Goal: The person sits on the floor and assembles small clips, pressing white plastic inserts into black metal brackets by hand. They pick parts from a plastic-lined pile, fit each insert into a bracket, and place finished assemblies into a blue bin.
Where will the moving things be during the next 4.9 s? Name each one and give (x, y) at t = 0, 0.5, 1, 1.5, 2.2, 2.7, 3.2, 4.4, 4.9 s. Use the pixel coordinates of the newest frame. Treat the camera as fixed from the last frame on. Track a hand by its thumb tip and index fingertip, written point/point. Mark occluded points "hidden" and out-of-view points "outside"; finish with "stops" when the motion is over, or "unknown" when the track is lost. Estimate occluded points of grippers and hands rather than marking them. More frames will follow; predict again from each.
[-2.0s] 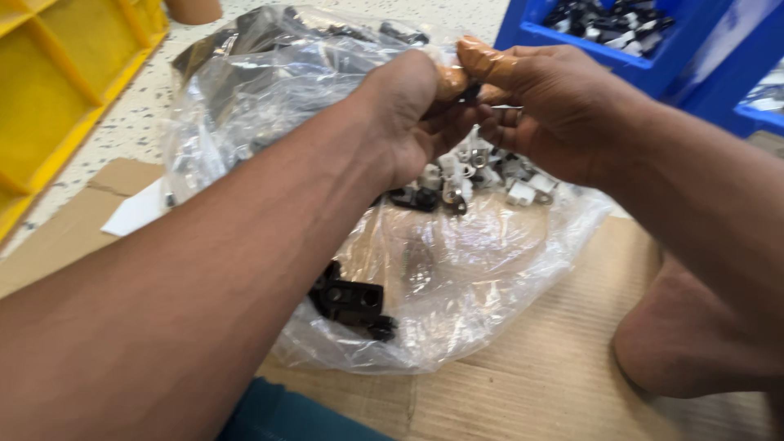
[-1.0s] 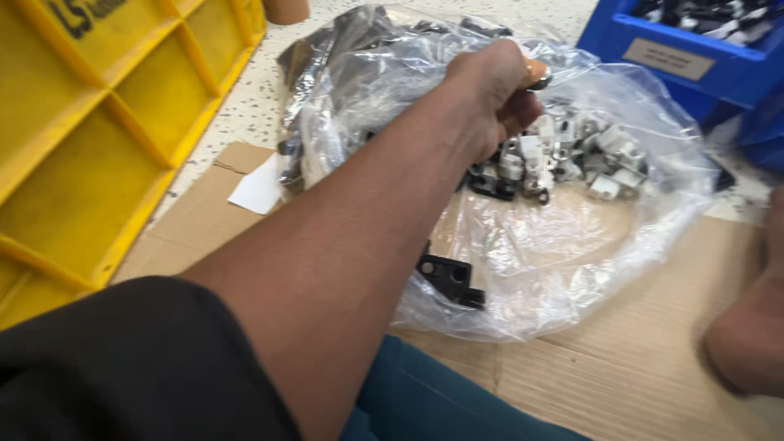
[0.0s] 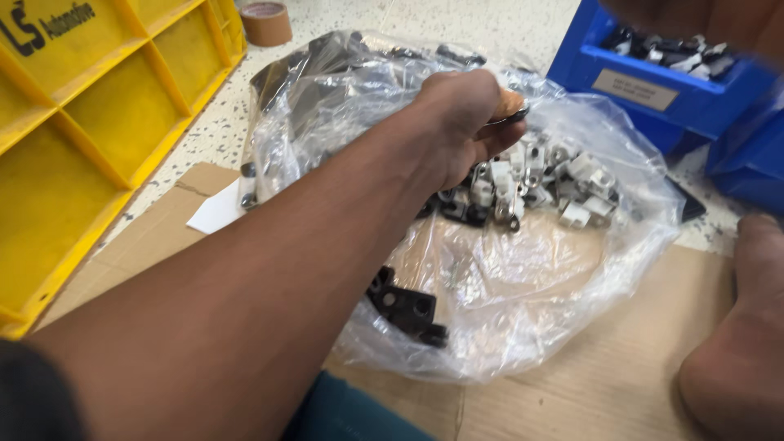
black and white clip assembly: (513, 110) (539, 98) (544, 98) (548, 153) (559, 150) (587, 133) (587, 113) hidden hidden
white plastic insert with metal tab: hidden hidden hidden hidden hidden hidden hidden (566, 163) (559, 104)
left hand: (507, 93)/(513, 100) (544, 100)/(548, 108) (541, 106)/(556, 119) (537, 153)/(544, 159) (551, 156)/(568, 163) (587, 139)/(599, 140) (573, 125)/(589, 130) (458, 174)/(453, 169) (510, 108)/(513, 110)
right hand: (704, 172)/(652, 181) (623, 66)/(586, 106) (576, 86)/(553, 105) (566, 144)/(559, 129) (593, 159)/(571, 152) (600, 114)/(579, 117) (609, 86)/(567, 102) (573, 185)/(560, 160) (582, 124)/(560, 90)

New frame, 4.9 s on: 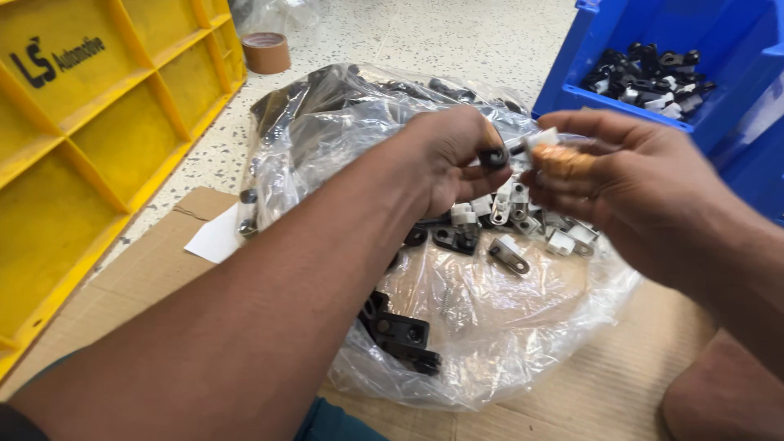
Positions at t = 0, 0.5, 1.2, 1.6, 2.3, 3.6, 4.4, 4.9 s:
black bracket: (494, 157) (516, 154) (575, 108) (552, 127) (560, 123) (580, 154) (518, 143) (558, 151)
white plastic insert with metal tab: (540, 142) (551, 139) (579, 146) (574, 112) (562, 93) (597, 134) (530, 132) (549, 118)
left hand: (496, 143)/(498, 145) (511, 138)/(516, 152) (543, 125)/(553, 109) (519, 119)/(535, 128) (533, 114)/(550, 89) (585, 110)/(586, 127) (544, 153)/(532, 138) (543, 141)/(568, 145)
right hand: (560, 161)/(540, 129) (563, 166)/(557, 130) (595, 123)/(555, 130) (585, 127)/(576, 107) (608, 130)/(581, 121) (619, 62)/(571, 100) (582, 144)/(558, 139) (593, 141)/(566, 134)

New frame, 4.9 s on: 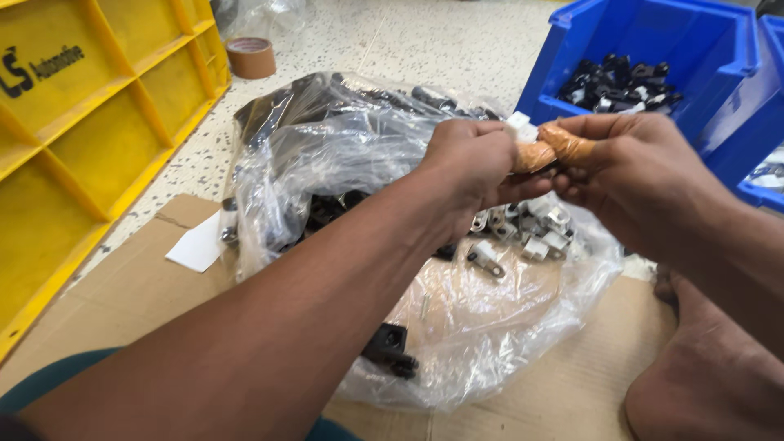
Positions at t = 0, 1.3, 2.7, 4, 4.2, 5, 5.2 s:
black bracket: (529, 159) (557, 155) hidden hidden hidden hidden hidden
black bracket: hidden hidden hidden (508, 161) (513, 154) (527, 138) (536, 170)
white plastic insert with metal tab: (486, 257) (486, 257) (486, 257) (532, 147) (535, 152) (552, 130) (548, 140)
left hand: (514, 150)/(538, 154) (534, 136)/(540, 148) (438, 206)/(445, 200) (489, 142)/(496, 162) (520, 123)/(517, 139) (498, 137)/(513, 155) (524, 153)/(529, 158)
right hand: (561, 150)/(537, 143) (550, 119)/(530, 119) (602, 67)/(588, 68) (536, 161)/(534, 131) (542, 167)/(541, 141) (564, 141)/(549, 129) (570, 149)/(553, 134)

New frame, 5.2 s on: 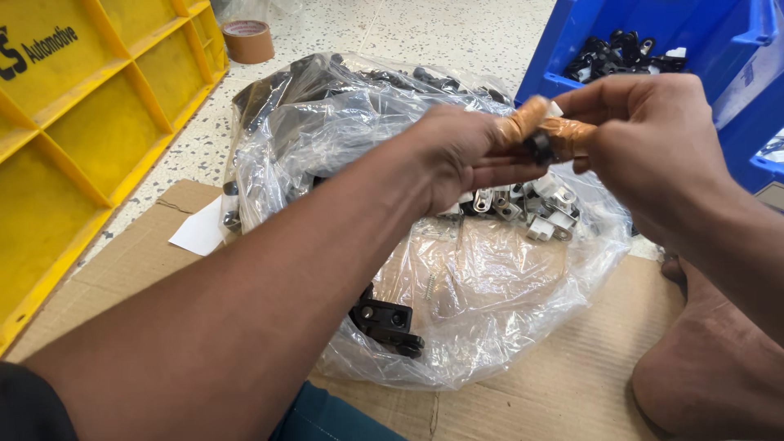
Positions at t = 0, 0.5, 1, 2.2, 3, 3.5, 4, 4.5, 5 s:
black bracket: (539, 147) (538, 122) (549, 141) (561, 147) (507, 116) (573, 118) (587, 132) hidden hidden
white plastic insert with metal tab: (551, 111) (545, 98) (546, 113) (577, 128) (523, 106) (538, 92) (559, 97) (572, 82) (585, 66)
left hand: (527, 130)/(533, 135) (523, 113)/(535, 103) (532, 108)/(547, 116) (564, 102)/(568, 115) (533, 129)/(527, 116) (544, 108)/(563, 113) (560, 123)/(577, 119) (458, 180)/(445, 160) (415, 188)/(412, 163)
right hand: (575, 124)/(556, 109) (563, 118)/(542, 112) (567, 95)/(542, 105) (565, 55)/(525, 86) (580, 107)/(553, 119) (583, 81)/(565, 90) (580, 74)/(553, 82) outside/(609, 16) (501, 166)/(522, 140)

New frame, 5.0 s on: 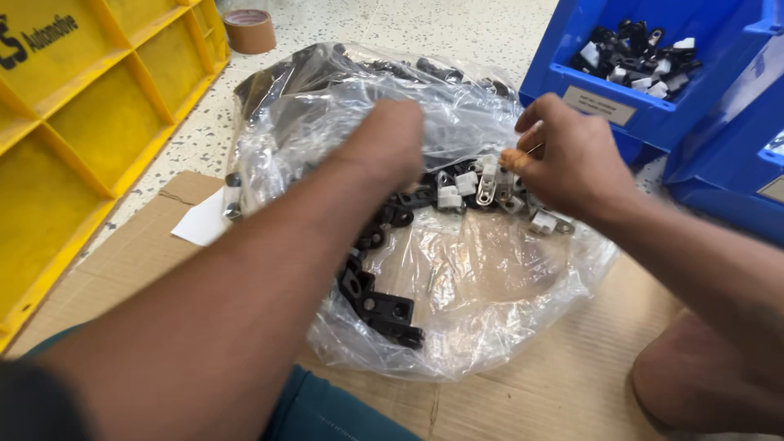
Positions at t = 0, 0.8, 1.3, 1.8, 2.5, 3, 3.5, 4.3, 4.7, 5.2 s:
black bracket: hidden (462, 240) (485, 124) (492, 108) (528, 81) (550, 72) (534, 102) (534, 116) (519, 135) (505, 130)
white plastic insert with metal tab: hidden (520, 215) (524, 134) (524, 123) (554, 97) (553, 112) (548, 81) (555, 98) (523, 113) (509, 109)
left hand: (416, 180)/(413, 155) (437, 253)/(434, 236) (494, 113)/(501, 134) (496, 104)/(497, 122) (515, 112)/(525, 99) (515, 77)/(544, 53) (515, 94)/(531, 102) (521, 96)/(535, 102) (513, 100)/(518, 111) (501, 94)/(506, 105)
right hand: (502, 158)/(524, 132) (514, 233)/(511, 201) (550, 145)/(539, 128) (552, 135)/(543, 115) (557, 109)/(554, 83) (580, 85)/(546, 93) (555, 94)/(546, 72) (591, 95)/(560, 87) (619, 74)/(601, 80) (696, 273)/(691, 258)

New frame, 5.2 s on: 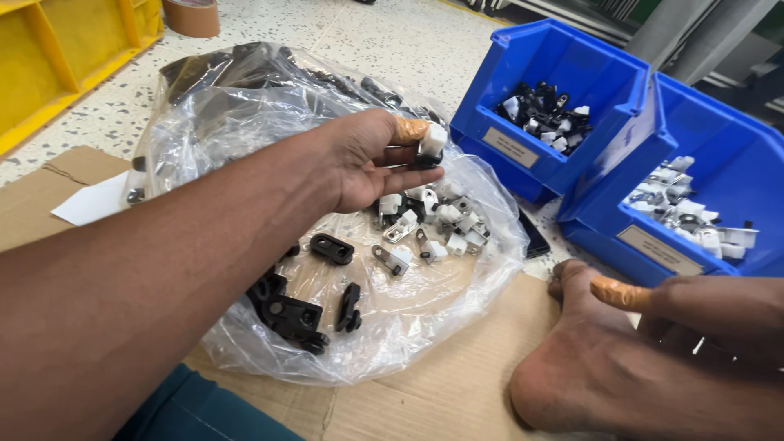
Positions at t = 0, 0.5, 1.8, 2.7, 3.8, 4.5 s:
black bracket: (428, 158) (413, 144) (466, 163) (474, 177) (480, 143) (476, 150)
white plastic insert with metal tab: (432, 140) (418, 125) (469, 143) (487, 164) (458, 114) (466, 111)
left hand: (426, 125)/(430, 136) (409, 114)/(413, 125) (453, 128)/(462, 141) (477, 142)/(480, 155) (460, 127)/(478, 139) (459, 124)/(462, 139)
right hand: (562, 297)/(562, 286) (542, 291)/(551, 282) (480, 120)/(461, 133) (482, 118)/(458, 124) (491, 119)/(479, 122) (489, 117)/(466, 123)

